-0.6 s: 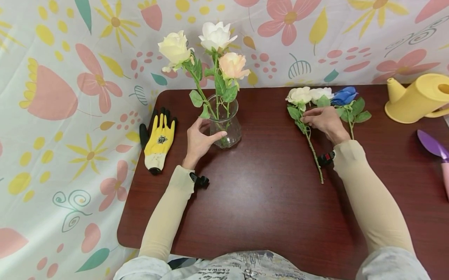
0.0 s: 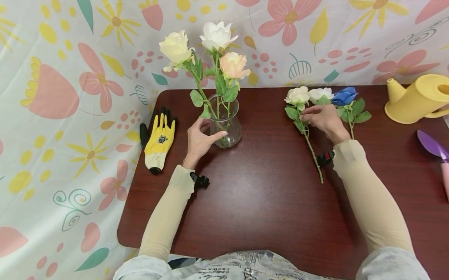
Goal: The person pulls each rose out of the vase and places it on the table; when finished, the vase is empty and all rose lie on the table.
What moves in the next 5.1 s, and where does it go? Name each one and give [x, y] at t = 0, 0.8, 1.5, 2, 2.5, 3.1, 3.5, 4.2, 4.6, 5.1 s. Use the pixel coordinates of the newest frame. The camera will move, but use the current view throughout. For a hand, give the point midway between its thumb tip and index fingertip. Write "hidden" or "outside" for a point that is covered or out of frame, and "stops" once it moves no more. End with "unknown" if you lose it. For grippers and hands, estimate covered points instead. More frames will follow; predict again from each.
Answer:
cream rose with short stem: [304, 128] [287, 127] stops
peach rose: [229, 95] [229, 95] [229, 95] [229, 95] [229, 94] [229, 93] [232, 88] [236, 81] [242, 71] [256, 60]
right hand: [307, 115] [293, 102] [256, 95] [241, 90] [236, 86] [235, 84] [240, 80] [244, 69] [251, 61] [269, 50]

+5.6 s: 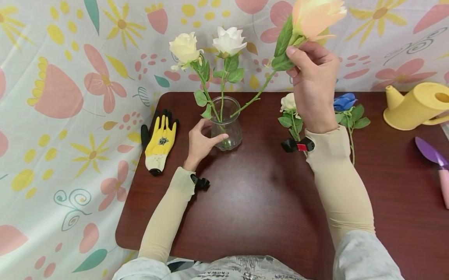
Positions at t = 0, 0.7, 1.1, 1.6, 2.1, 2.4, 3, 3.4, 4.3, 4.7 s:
peach rose: [282, 62] [305, 63] [303, 82] [298, 106] [289, 119] [285, 122] [278, 125] stops
right hand: [298, 49] [326, 43] [318, 62] [304, 86] [293, 102] [289, 106] [282, 110] stops

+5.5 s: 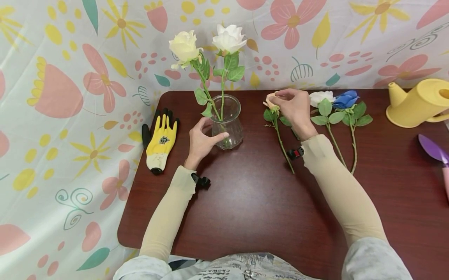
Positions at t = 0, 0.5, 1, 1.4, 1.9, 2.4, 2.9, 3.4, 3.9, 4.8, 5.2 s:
white rose: [224, 79] [224, 79] [224, 79] [224, 79] [224, 79] [225, 78] [229, 73] [233, 68] [240, 63] [261, 57] [278, 50]
right hand: [279, 97] [264, 93] [244, 88] [232, 83] [229, 81] [231, 80] [233, 74] [239, 69] [245, 65] [268, 54] [286, 45]

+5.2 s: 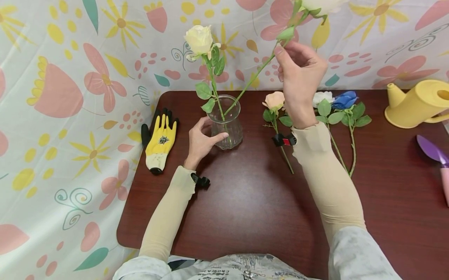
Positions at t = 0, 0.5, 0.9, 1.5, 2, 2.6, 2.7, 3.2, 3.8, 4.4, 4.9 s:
white rose: [278, 51] [298, 48] [316, 45] [323, 54] [303, 78] [278, 106] [274, 109] [268, 117] [265, 121] [266, 124] [267, 125]
right hand: [285, 46] [309, 44] [328, 42] [334, 49] [312, 74] [285, 95] [283, 98] [274, 109] [271, 113] [272, 117] [272, 117]

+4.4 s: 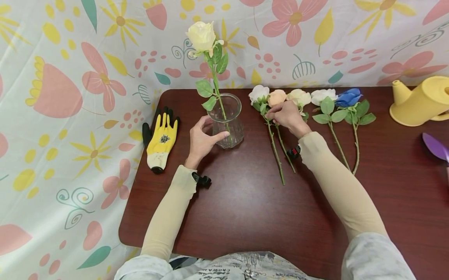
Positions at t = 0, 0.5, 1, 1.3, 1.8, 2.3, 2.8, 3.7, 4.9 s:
right hand: [274, 115] [274, 116] [274, 116] [274, 115] [274, 109] [268, 99] [252, 95] [226, 87] [225, 87]

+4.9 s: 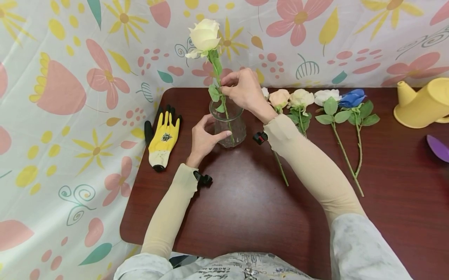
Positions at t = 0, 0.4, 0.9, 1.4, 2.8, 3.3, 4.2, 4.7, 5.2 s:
pale yellow rose with long stem: [220, 81] [223, 78] [232, 68] [248, 60] [291, 50] [309, 43] [306, 65] [282, 93] [269, 114]
right hand: [228, 86] [230, 84] [239, 76] [254, 67] [295, 50] [313, 49] [314, 70] [290, 91] [277, 111]

